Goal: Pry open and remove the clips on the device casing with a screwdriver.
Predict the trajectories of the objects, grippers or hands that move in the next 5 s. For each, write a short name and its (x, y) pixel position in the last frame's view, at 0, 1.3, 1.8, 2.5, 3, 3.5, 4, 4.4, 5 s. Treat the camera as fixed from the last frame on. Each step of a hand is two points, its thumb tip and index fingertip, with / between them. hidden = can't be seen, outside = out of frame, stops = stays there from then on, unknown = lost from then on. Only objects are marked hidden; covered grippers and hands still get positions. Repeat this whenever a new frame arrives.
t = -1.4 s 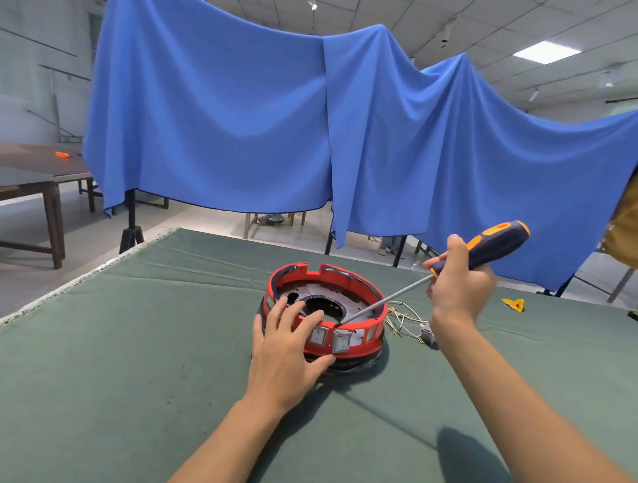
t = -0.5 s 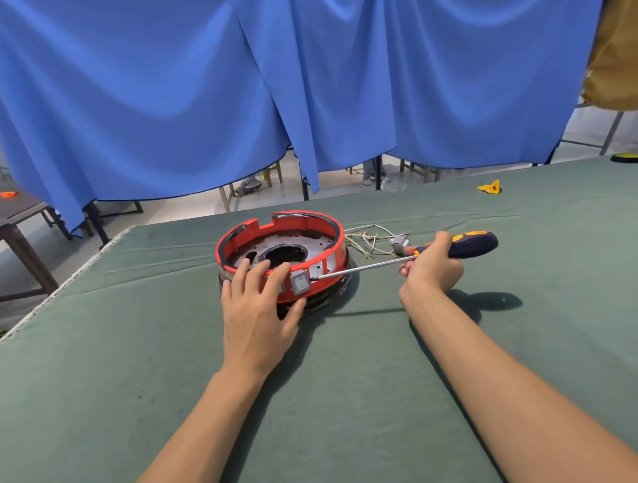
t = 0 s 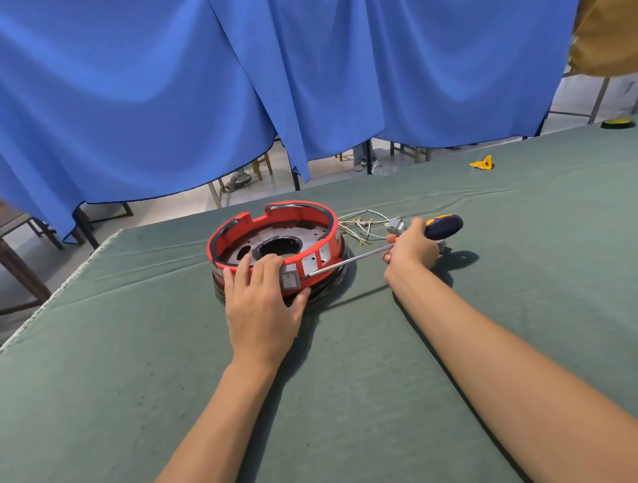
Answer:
screwdriver with black and orange handle: (401, 242) (398, 217) (376, 239) (401, 223) (368, 212) (292, 198) (264, 158) (266, 162) (271, 136)
round red device casing with metal base: (278, 253) (276, 252) (276, 252) (277, 254) (268, 259) (259, 262) stops
small grey square clip: (290, 278) (281, 248) (322, 230) (393, 239) (437, 244) stops
left hand: (301, 296)/(279, 265) (305, 249)/(278, 235) (341, 223)/(319, 221) (280, 276)/(266, 267) (285, 281)/(274, 261) (288, 285)/(273, 259) (290, 283)/(272, 259) (298, 283)/(274, 259) (306, 286)/(267, 253)
right hand: (415, 226)/(402, 233) (371, 188)/(395, 196) (320, 220)/(337, 227) (364, 201)/(368, 208) (334, 203)/(356, 213) (268, 179)/(309, 205) (236, 126)/(281, 163) (242, 127)/(284, 162) (248, 106)/(274, 132)

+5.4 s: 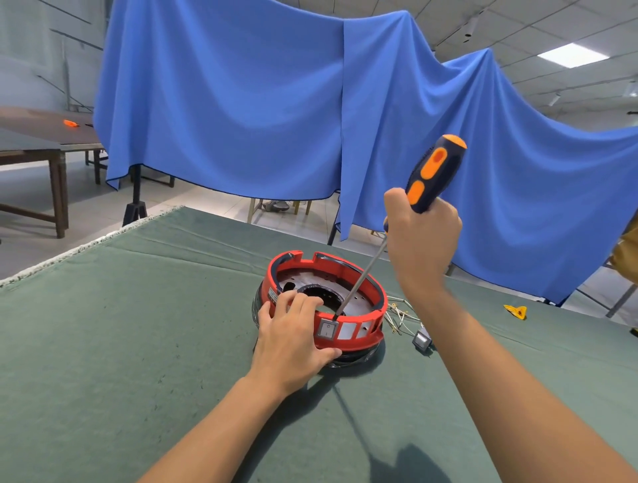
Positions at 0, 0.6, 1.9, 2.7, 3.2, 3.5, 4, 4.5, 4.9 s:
screwdriver with black and orange handle: (401, 219) (406, 251) (403, 216) (379, 214) (341, 201) (349, 206) (371, 204) (442, 304) (442, 338)
left hand: (342, 347)/(321, 300) (341, 348)/(321, 310) (340, 347)/(320, 312) (337, 347)/(316, 305) (334, 347)/(316, 306) (332, 347)/(317, 306) (335, 347)/(317, 305) (328, 338)/(313, 300) (326, 337)/(320, 298)
right hand: (395, 196)/(404, 226) (385, 225)/(402, 265) (402, 194)/(400, 219) (370, 186)/(383, 216) (332, 178)/(342, 195) (340, 186)/(351, 198) (364, 185)/(368, 205) (453, 283)/(442, 299) (461, 326)/(449, 333)

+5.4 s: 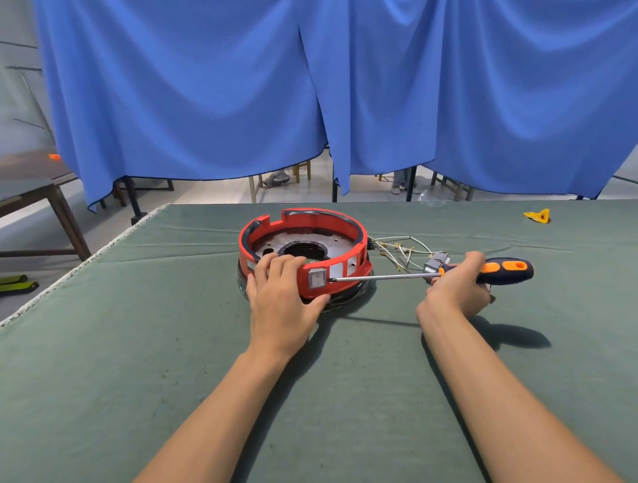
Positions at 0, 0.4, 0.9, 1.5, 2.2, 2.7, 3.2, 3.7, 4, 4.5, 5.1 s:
screwdriver with black and orange handle: (447, 273) (448, 274) (448, 277) (425, 261) (435, 271) (448, 274) (443, 277) (420, 261) (409, 257) (412, 263) (413, 254)
right hand: (467, 255)/(455, 262) (470, 256)/(458, 265) (467, 261)/(457, 269) (438, 243)/(430, 255) (456, 249)/(441, 256) (470, 255)/(459, 261) (464, 256)/(455, 264) (440, 240)/(426, 251) (424, 232)/(418, 243) (429, 239)/(416, 246) (426, 230)/(416, 240)

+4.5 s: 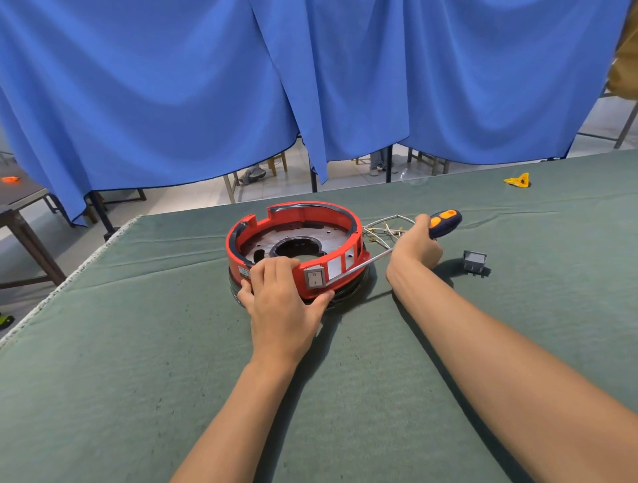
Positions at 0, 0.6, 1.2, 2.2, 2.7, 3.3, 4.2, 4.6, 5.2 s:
screwdriver with black and orange handle: (404, 246) (404, 237) (428, 238) (375, 114) (320, 136) (354, 124) (382, 209) (377, 253) (406, 241)
small grey square clip: (315, 277) (315, 277) (315, 277) (315, 277) (315, 277) (328, 274) (325, 264) (313, 256) hidden
left hand: (328, 292)/(297, 263) (330, 294)/(299, 263) (327, 289)/(299, 263) (327, 290)/(304, 259) (324, 286)/(304, 260) (330, 290)/(320, 264) (329, 277)/(323, 288) (319, 271)/(322, 273) (304, 290)/(301, 263)
right hand: (418, 219)/(406, 228) (415, 210)/(405, 222) (437, 212)/(427, 229) (361, 59)/(372, 108) (299, 95)/(322, 133) (332, 81)/(355, 123) (342, 190)/(362, 208) (313, 243)/(330, 252) (402, 253)/(415, 237)

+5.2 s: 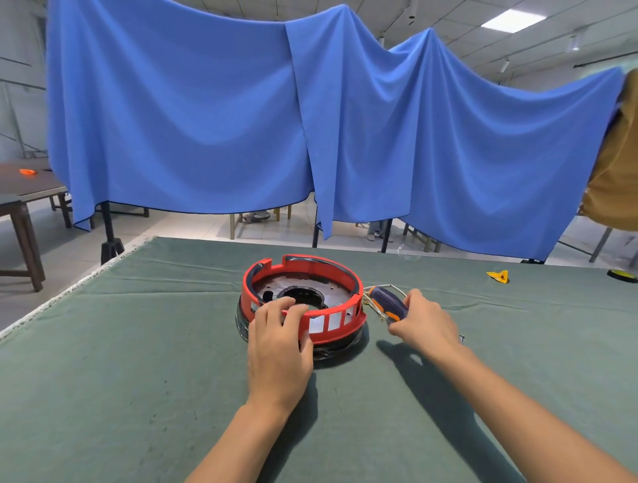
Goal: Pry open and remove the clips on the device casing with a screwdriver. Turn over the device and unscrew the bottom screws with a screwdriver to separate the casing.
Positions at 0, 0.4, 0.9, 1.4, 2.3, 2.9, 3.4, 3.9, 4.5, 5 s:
screwdriver with black and orange handle: (397, 310) (399, 305) (398, 285) (395, 283) (345, 214) (327, 237) (327, 242) (326, 241) (305, 223) (318, 231)
round red device casing with metal base: (302, 305) (302, 305) (313, 283) (317, 297) (327, 336) (353, 375) (355, 378) (356, 377) stops
left hand: (303, 337)/(306, 312) (307, 331)/(296, 308) (306, 282)/(293, 287) (245, 283)/(259, 291) (256, 329)/(266, 312) (270, 340)/(290, 320) (269, 339)/(260, 340) (270, 340)/(268, 345) (270, 339)/(272, 344) (278, 313)/(301, 297)
right hand: (392, 320)/(406, 308) (387, 309)/(407, 311) (382, 290)/(398, 306) (364, 270)/(370, 289) (324, 187)/(358, 220) (313, 209)/(340, 240) (313, 212)/(331, 242) (316, 213)/(330, 242) (296, 205)/(313, 226) (302, 227)/(316, 229)

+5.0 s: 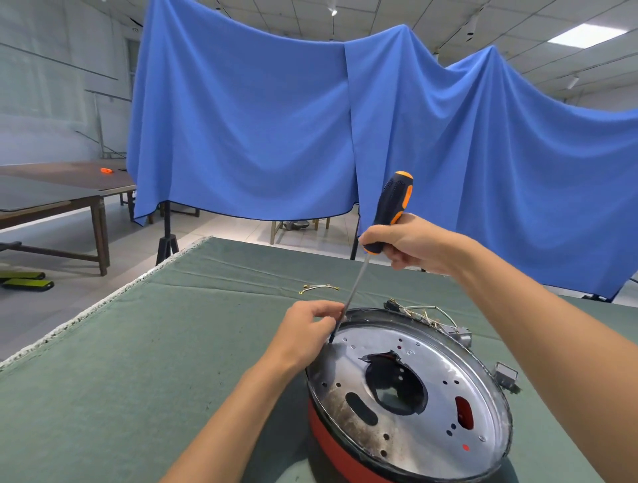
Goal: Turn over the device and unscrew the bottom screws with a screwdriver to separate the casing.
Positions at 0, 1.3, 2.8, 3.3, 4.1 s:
screwdriver with black and orange handle: (374, 246) (342, 239) (353, 246) (344, 245) (354, 247)
round red device casing with metal base: (407, 396) (407, 377) (398, 377) stops
left hand: (327, 322)/(350, 309) (348, 323)/(342, 305) (343, 341)/(343, 324) (342, 342)/(343, 327) (311, 326)/(331, 336)
right hand: (358, 241)/(372, 244) (328, 199)/(353, 193) (352, 203)/(357, 202) (338, 207)/(344, 203) (345, 208)/(353, 204)

